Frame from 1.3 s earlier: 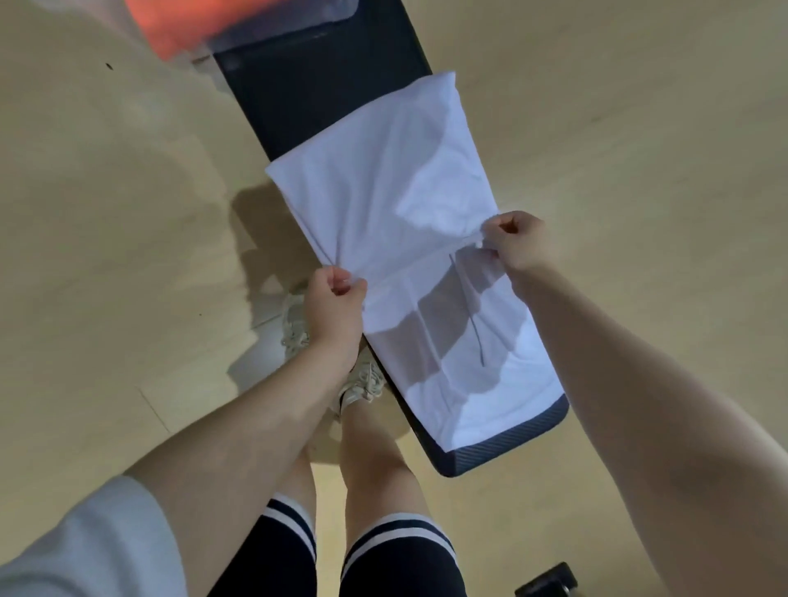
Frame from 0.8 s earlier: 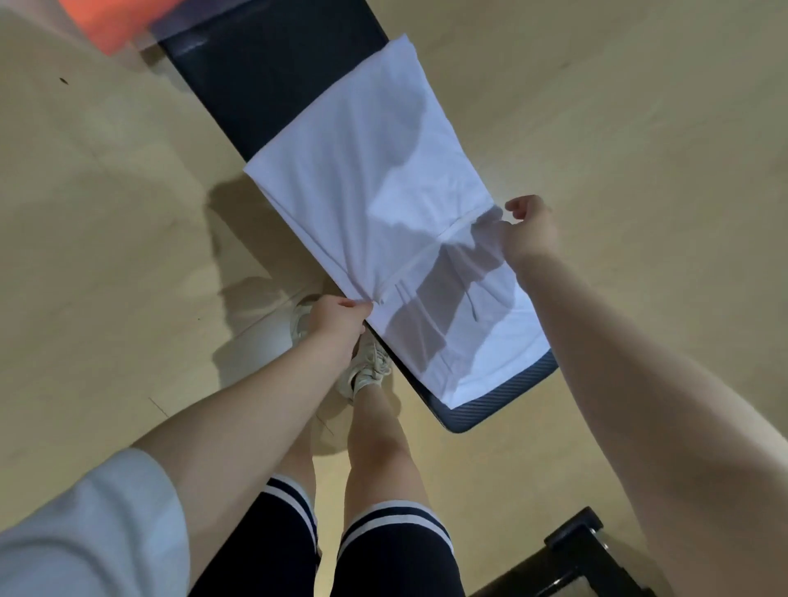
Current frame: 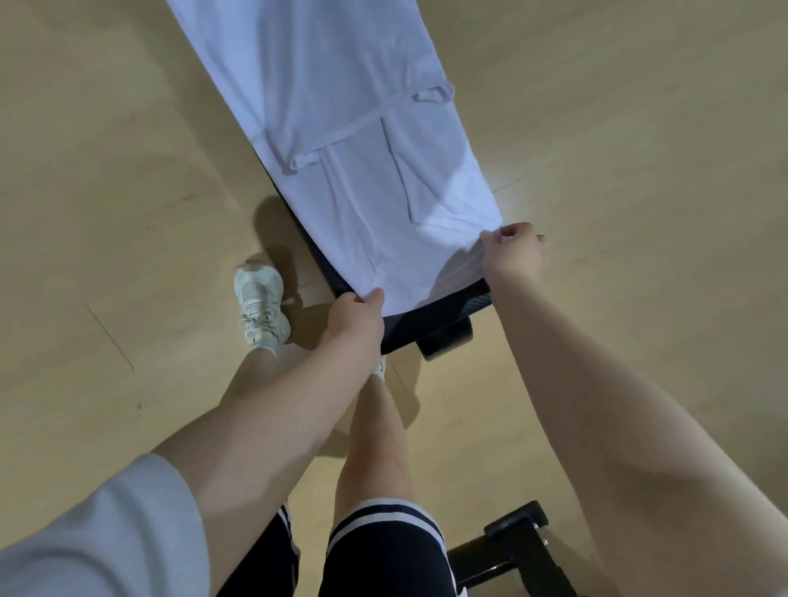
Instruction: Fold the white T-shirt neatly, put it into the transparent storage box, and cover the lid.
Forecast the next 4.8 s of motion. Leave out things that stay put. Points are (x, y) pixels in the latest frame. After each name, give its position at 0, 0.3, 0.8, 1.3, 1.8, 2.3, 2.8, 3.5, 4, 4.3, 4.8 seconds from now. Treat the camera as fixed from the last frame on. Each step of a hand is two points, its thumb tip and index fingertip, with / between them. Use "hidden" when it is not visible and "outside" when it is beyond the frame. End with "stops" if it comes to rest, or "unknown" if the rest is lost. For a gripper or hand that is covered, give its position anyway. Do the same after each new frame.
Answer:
white T-shirt: (363, 135) (357, 137) (338, 82) (336, 66) (340, 75) (327, 62) (337, 91) (312, 47) (293, 76) (298, 88) (291, 107)
left hand: (374, 288)/(373, 299) (369, 296)/(368, 297) (329, 166)/(324, 180) outside/(218, 9) outside (251, 10)/outside (309, 132)/(261, 5) outside outside outside outside
right hand: (489, 232)/(498, 233) (504, 238)/(512, 236) (515, 107)/(504, 107) outside outside outside (359, 5)/outside (377, 0)/outside (234, 103)/(240, 32) (222, 54)/outside (325, 128)/(375, 133)

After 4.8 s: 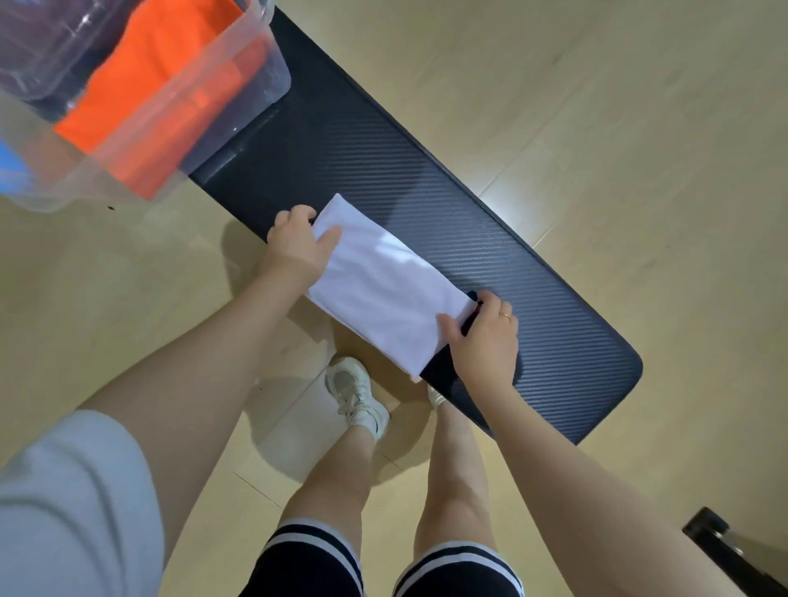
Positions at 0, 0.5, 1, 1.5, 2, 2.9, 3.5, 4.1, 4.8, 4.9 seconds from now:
white T-shirt: (384, 286) (345, 290) (28, 59) (68, 25) outside outside stops
transparent lid with blue handle: (55, 37) (55, 37) (55, 37) (55, 37) (55, 37) outside (77, 32) (135, 72) (137, 70) (131, 59)
transparent storage box with blue latches: (142, 105) (142, 105) (142, 105) (142, 105) (142, 105) (142, 105) (142, 105) (142, 105) (143, 81) (143, 73)
left hand: (333, 228)/(310, 211) (283, 239)/(284, 239) outside (46, 113)/(18, 103) outside outside outside (87, 72)/outside outside/(17, 182) (1, 123)/(37, 169)
right hand: (443, 316)/(479, 296) (420, 287)/(431, 279) (164, 15)/outside (178, 4)/outside outside outside (97, 89)/(92, 113) outside outside outside

